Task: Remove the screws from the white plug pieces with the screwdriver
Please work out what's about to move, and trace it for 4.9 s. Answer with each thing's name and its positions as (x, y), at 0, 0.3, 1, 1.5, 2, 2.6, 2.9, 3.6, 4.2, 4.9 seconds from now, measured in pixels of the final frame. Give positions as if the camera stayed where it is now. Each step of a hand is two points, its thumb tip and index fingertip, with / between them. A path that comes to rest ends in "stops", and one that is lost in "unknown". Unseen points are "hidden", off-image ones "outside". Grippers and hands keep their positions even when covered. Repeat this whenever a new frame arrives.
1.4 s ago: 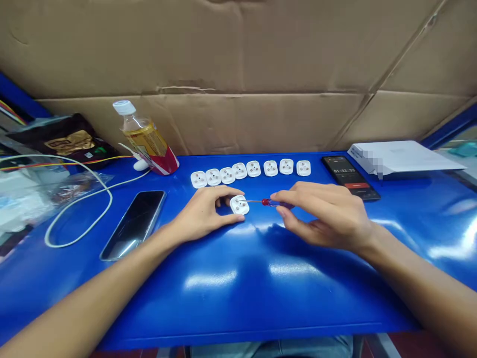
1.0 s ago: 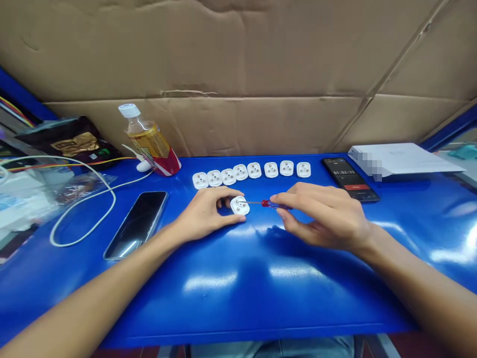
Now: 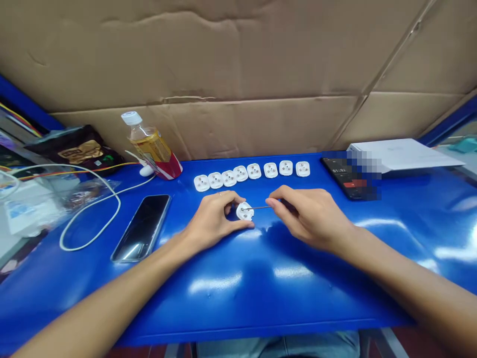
left hand: (256, 224)/(244, 208) (257, 224)/(242, 207) (252, 218)/(247, 199) (251, 216)/(251, 197) (249, 215)/(250, 196) (248, 216)/(250, 197) stops
right hand: (271, 204)/(271, 207) (274, 209)/(267, 202) (275, 204)/(266, 200) (270, 201)/(271, 198) (280, 205)/(270, 202) (274, 201)/(271, 193) (274, 202)/(271, 189) (275, 204)/(275, 193) (276, 209)/(269, 203) (281, 204)/(273, 198)

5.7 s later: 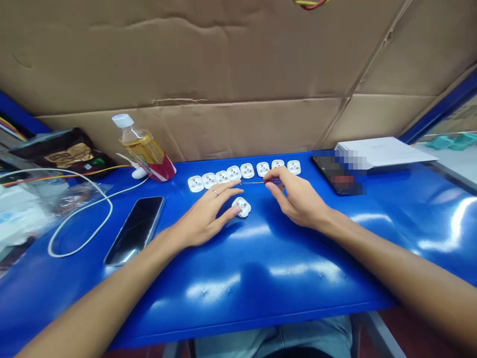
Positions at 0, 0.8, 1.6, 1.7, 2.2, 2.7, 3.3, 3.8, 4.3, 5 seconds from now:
red-handled screwdriver: (268, 183) (273, 195) (269, 198) stops
left hand: (241, 209)/(245, 193) (244, 214)/(243, 190) (245, 218)/(239, 203) (245, 218)/(239, 204) (245, 218)/(239, 203) (245, 218)/(240, 202) (244, 218)/(241, 201) stops
right hand: (268, 184)/(264, 181) (275, 195)/(273, 196) (263, 191)/(274, 201) (263, 191)/(278, 203) (260, 204)/(262, 197) (267, 196)/(264, 196) (270, 199)/(263, 192) (271, 199)/(263, 192) (268, 198)/(265, 191) (273, 199)/(265, 195)

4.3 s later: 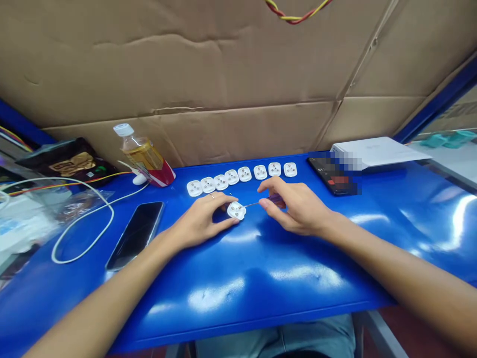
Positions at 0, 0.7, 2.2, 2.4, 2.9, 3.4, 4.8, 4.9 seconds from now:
red-handled screwdriver: (265, 201) (264, 200) (265, 200) (264, 201) (262, 202) (265, 202) (261, 187) (262, 187)
left hand: (240, 220)/(240, 202) (239, 219)/(239, 202) (239, 219)/(240, 202) (238, 220)/(239, 202) (238, 221)/(240, 203) (238, 222)/(241, 203) (236, 208)/(242, 194) (236, 209)/(242, 194)
right hand: (263, 201)/(260, 194) (268, 202)/(260, 198) (268, 201)/(260, 197) (264, 198)/(263, 198) (267, 204)/(257, 199) (269, 201)/(260, 197) (264, 191)/(256, 185) (265, 190)/(257, 183)

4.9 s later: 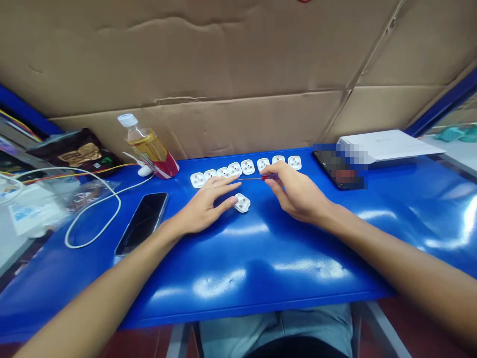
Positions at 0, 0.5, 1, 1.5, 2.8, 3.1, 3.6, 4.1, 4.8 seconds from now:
red-handled screwdriver: (265, 178) (265, 197) stops
left hand: (239, 200)/(244, 186) (243, 216)/(244, 191) (244, 212)/(242, 197) (244, 213)/(238, 200) stops
right hand: (268, 181)/(260, 175) (267, 196)/(262, 197) (264, 199)/(260, 196) (263, 204)/(255, 198) (266, 200)/(259, 198) (264, 199)/(261, 195) (267, 203)/(258, 198) (262, 202)/(260, 196) (264, 201)/(259, 195)

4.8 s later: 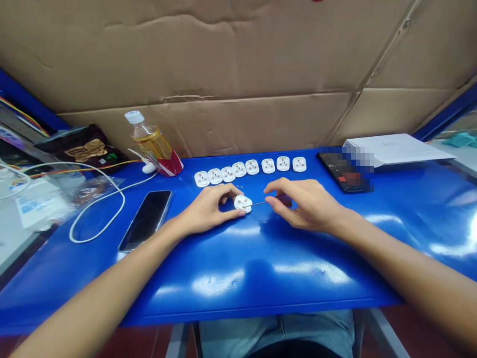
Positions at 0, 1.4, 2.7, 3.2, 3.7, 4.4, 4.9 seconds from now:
red-handled screwdriver: (269, 201) (267, 182) (273, 192) (271, 191) (273, 193) (272, 191) (261, 198)
white plug piece: (243, 204) (245, 199) (225, 205) (182, 184) (186, 180) stops
white plug piece: (202, 178) (202, 178) (202, 178) (202, 178) (201, 179) (225, 203) (232, 204)
left hand: (248, 213)/(244, 199) (242, 195)/(245, 189) (231, 198)/(231, 203) (186, 179)/(189, 181) (202, 175)/(201, 171) (231, 196)/(223, 194) (231, 212)/(238, 195)
right hand: (270, 202)/(265, 196) (271, 188)/(263, 184) (279, 191)/(272, 193) (276, 192)/(270, 194) (277, 193)/(271, 195) (275, 192)/(270, 194) (265, 202)/(258, 200)

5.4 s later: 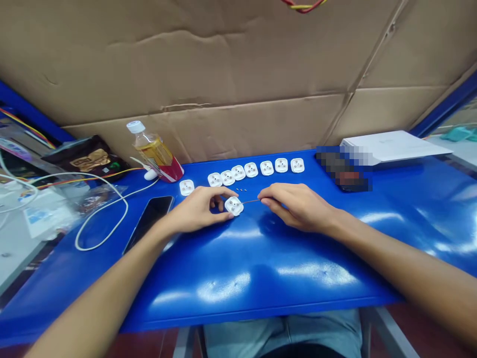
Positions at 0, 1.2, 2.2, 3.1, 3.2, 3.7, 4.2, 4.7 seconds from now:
left hand: (236, 215)/(239, 198) (245, 217)/(243, 202) stops
right hand: (264, 202)/(258, 201) (268, 198)/(264, 195) (267, 200)/(266, 197) (269, 197)/(265, 196) (269, 202)/(263, 202) (271, 202)/(262, 195) (269, 198)/(265, 193) (272, 203)/(263, 197)

